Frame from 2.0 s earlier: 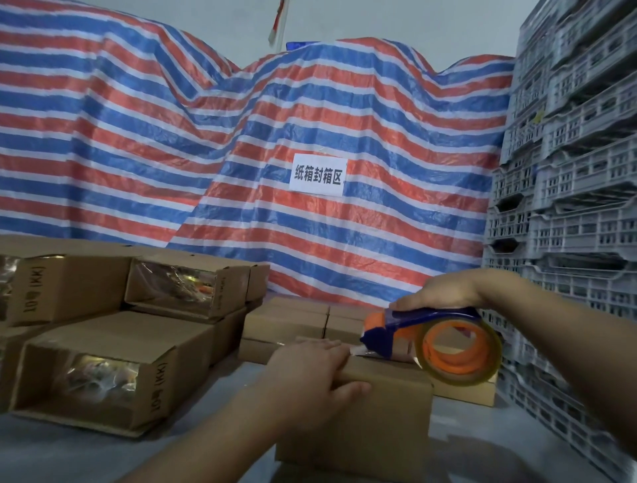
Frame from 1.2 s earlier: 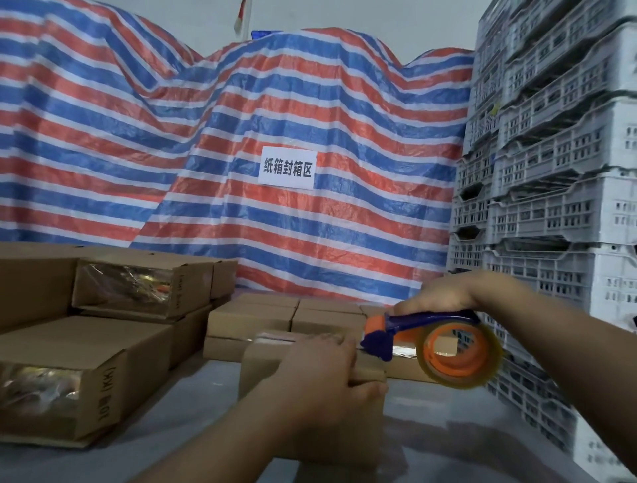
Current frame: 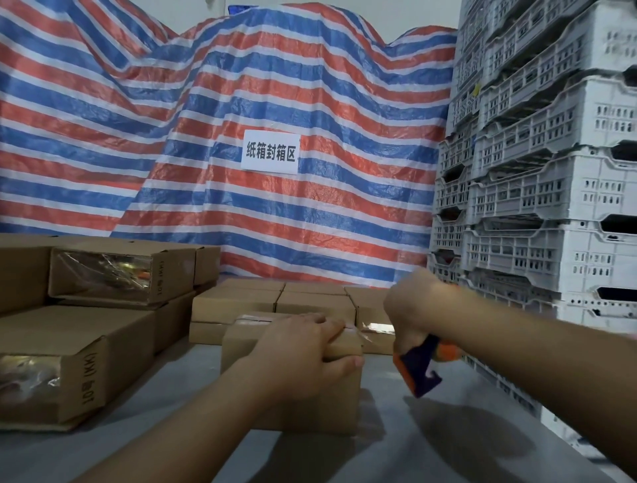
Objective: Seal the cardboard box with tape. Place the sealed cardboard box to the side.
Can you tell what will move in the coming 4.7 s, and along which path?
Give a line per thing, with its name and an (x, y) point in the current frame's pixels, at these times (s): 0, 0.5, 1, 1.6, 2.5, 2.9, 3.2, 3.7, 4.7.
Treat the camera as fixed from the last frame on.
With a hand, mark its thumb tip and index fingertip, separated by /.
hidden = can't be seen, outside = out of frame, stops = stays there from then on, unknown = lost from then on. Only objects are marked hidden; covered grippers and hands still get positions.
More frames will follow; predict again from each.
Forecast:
orange and blue tape dispenser: (423, 361) (443, 398) (468, 396) stops
small brown cardboard box: (294, 378) (290, 378) (292, 377) (290, 376) (283, 373) (277, 371) (255, 355) (237, 371) (214, 334)
left hand: (360, 354)/(349, 316) (362, 352)/(350, 313) (363, 353)/(349, 316) (362, 351)/(349, 319) (240, 309)/(226, 289) (240, 331)/(242, 316) (226, 299)/(224, 320) (190, 322)/(204, 319) (214, 345)/(191, 292)
right hand: (399, 343)/(415, 323) (416, 370)/(452, 387) (366, 257)/(362, 269) (346, 274)/(327, 285) (349, 335)/(356, 305) (327, 355)/(335, 325) (312, 314)/(315, 337) (314, 317)/(308, 326) (233, 346)/(276, 304)

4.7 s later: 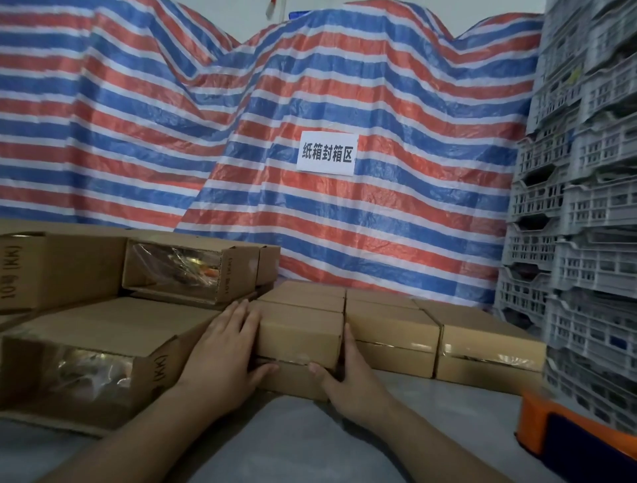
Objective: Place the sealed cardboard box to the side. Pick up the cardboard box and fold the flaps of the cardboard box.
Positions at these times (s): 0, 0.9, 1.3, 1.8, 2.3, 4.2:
small brown cardboard box: (294, 349) (258, 335) stops
small brown cardboard box: (55, 267) (55, 267) (65, 274) (51, 275) (89, 231) (383, 383)
left hand: (283, 357)/(260, 295) (128, 250)/(145, 224) outside outside outside (356, 301)/(357, 341)
right hand: (305, 361)/(348, 315) (344, 345)/(356, 355) (20, 237)/(98, 189) outside/(2, 238) (59, 158)/(42, 166) (441, 319)/(426, 312)

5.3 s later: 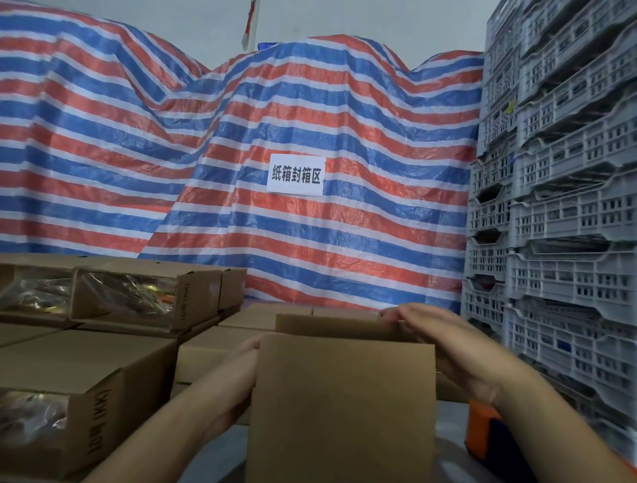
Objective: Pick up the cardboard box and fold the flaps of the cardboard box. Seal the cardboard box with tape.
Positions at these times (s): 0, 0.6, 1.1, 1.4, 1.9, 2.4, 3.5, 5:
orange and blue tape dispenser: (498, 443) (498, 443) (498, 443) (498, 443) (498, 443) (498, 443) (498, 443) (387, 307)
small brown cardboard box: (343, 403) (343, 408) (345, 416) (343, 418) (344, 428) (344, 426) (347, 440) (342, 442)
left hand: (294, 348)/(296, 344) (292, 348)/(297, 349) (276, 329)/(302, 337) (286, 339)/(306, 347) (290, 354)/(297, 347) (285, 351)/(294, 325) (390, 412)/(380, 349) (317, 310)/(334, 333)
right hand: (390, 313)/(379, 318) (385, 359)/(401, 387) (386, 359)/(401, 389) (420, 303)/(391, 370) (377, 356)/(390, 361) (383, 357)/(379, 310) (382, 350)/(367, 353) (382, 246)/(366, 284)

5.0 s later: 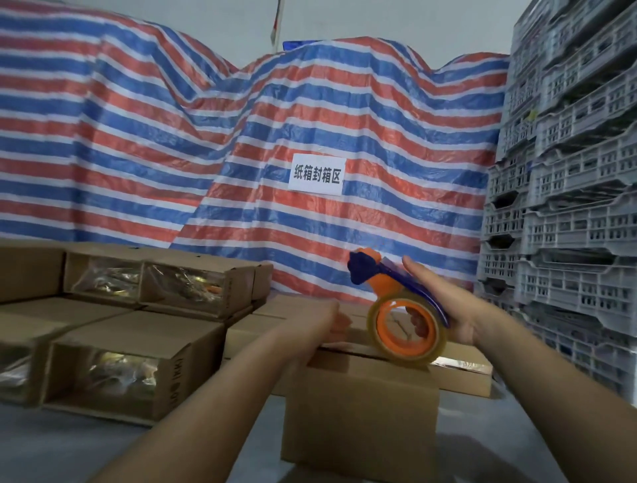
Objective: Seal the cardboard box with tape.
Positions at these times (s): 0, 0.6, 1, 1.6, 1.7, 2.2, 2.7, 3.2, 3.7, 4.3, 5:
orange and blue tape dispenser: (400, 309) (385, 310) (381, 312) (398, 324) (399, 325) (384, 328) (383, 331) (383, 330) (383, 330) (382, 330) (477, 347)
small brown cardboard box: (361, 413) (361, 413) (361, 413) (361, 413) (361, 413) (361, 413) (361, 413) (361, 402) (357, 398) (361, 402) (368, 408)
left hand: (343, 307)/(356, 326) (325, 276)/(337, 299) (329, 295)/(330, 294) (289, 317)/(297, 322) (281, 310)/(289, 322) (281, 336)/(282, 346) (300, 350)/(297, 371) (300, 349)/(295, 385) (300, 334)/(312, 350) (323, 339)/(323, 356) (341, 313)/(342, 312)
right hand: (399, 260)/(384, 288) (372, 271)/(372, 288) (368, 268)/(367, 287) (370, 284)/(377, 302) (367, 284)/(373, 304) (345, 295)/(355, 309) (344, 298)/(351, 312) (341, 297)/(352, 307) (343, 298)/(351, 309) (344, 297)/(348, 308) (423, 317)/(440, 334)

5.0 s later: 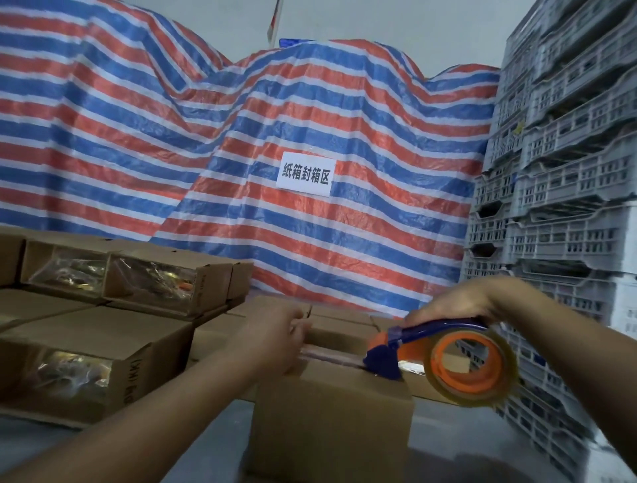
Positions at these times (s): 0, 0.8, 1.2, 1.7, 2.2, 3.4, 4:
orange and blue tape dispenser: (448, 357) (499, 403) (518, 401) (519, 442) (491, 466) outside outside
small brown cardboard box: (331, 418) (335, 425) (335, 426) (335, 425) (332, 427) (332, 422) (365, 394)
left hand: (312, 317)/(314, 315) (376, 398)/(356, 343) (424, 422)/(411, 360) (428, 424)/(416, 361) (430, 425)/(417, 371) (310, 343)/(290, 296) (332, 345)/(323, 351)
right hand: (397, 323)/(414, 341) (449, 354)/(462, 381) (464, 352)/(468, 382) (459, 429)/(483, 411) (450, 441)/(495, 458) (411, 392)/(422, 364) (405, 354)/(411, 384)

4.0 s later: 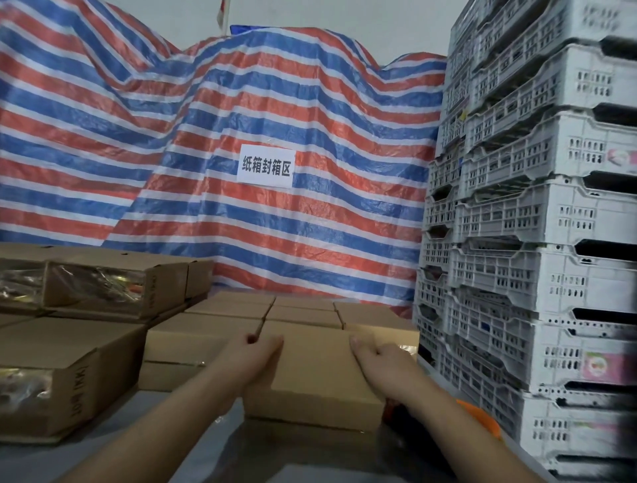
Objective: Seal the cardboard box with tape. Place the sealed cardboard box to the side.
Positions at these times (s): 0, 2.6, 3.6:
left hand: (282, 332)/(276, 339) outside outside
right hand: (353, 333)/(361, 359) (141, 296)/(148, 276) outside

